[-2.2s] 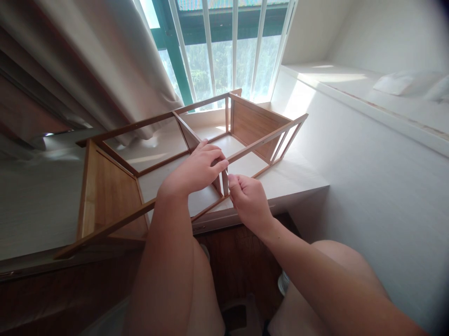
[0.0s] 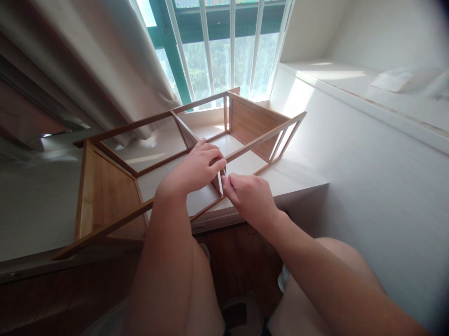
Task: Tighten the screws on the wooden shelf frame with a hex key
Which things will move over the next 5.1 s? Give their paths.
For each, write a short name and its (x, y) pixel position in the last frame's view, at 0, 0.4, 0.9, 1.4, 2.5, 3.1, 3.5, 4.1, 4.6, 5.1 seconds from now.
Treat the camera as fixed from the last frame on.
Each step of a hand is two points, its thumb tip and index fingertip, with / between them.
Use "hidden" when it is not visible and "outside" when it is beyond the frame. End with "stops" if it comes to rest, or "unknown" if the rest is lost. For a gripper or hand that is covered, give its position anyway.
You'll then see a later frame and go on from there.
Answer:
right hand: (225, 180)/(234, 195) (228, 176)/(240, 194) (230, 171)/(234, 195) (230, 172)/(234, 195) (229, 170)/(235, 193) (227, 180)/(236, 195) (227, 179)/(236, 194) (229, 172)/(234, 194) (226, 177)/(238, 196) (222, 181)/(230, 194)

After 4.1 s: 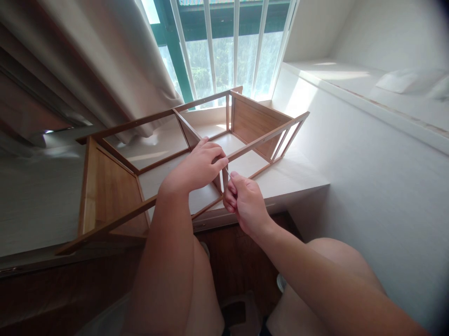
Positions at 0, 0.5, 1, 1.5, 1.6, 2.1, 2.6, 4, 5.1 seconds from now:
right hand: (232, 170)/(236, 192) (228, 176)/(240, 194) (225, 180)/(232, 193) (226, 178)/(233, 197) (227, 176)/(234, 198) (232, 171)/(236, 194) (235, 171)/(240, 193) (226, 179)/(234, 193) (233, 173)/(235, 196)

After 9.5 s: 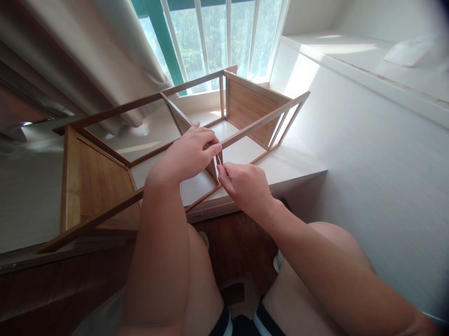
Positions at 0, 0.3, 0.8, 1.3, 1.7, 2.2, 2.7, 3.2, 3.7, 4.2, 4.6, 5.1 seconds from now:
right hand: (220, 168)/(227, 181) (220, 167)/(227, 181) (219, 168)/(226, 181) (221, 167)/(228, 181) (223, 167)/(230, 181) (223, 166)/(230, 181) (221, 167)/(229, 182) (221, 167)/(228, 181) (221, 168)/(228, 182) (221, 162)/(229, 186) (226, 159)/(230, 182) (220, 162)/(231, 184)

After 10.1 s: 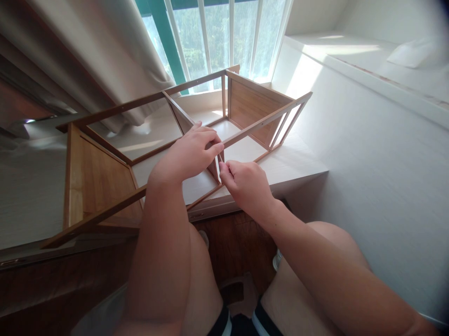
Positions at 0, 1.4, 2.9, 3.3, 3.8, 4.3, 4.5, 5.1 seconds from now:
left hand: (223, 144)/(220, 153) (219, 138)/(221, 152) stops
right hand: (222, 166)/(227, 182) (222, 163)/(226, 182) (224, 164)/(234, 176) (227, 162)/(236, 176) (225, 154)/(234, 178) (226, 153)/(235, 177) (226, 154)/(235, 177) (227, 158)/(234, 182)

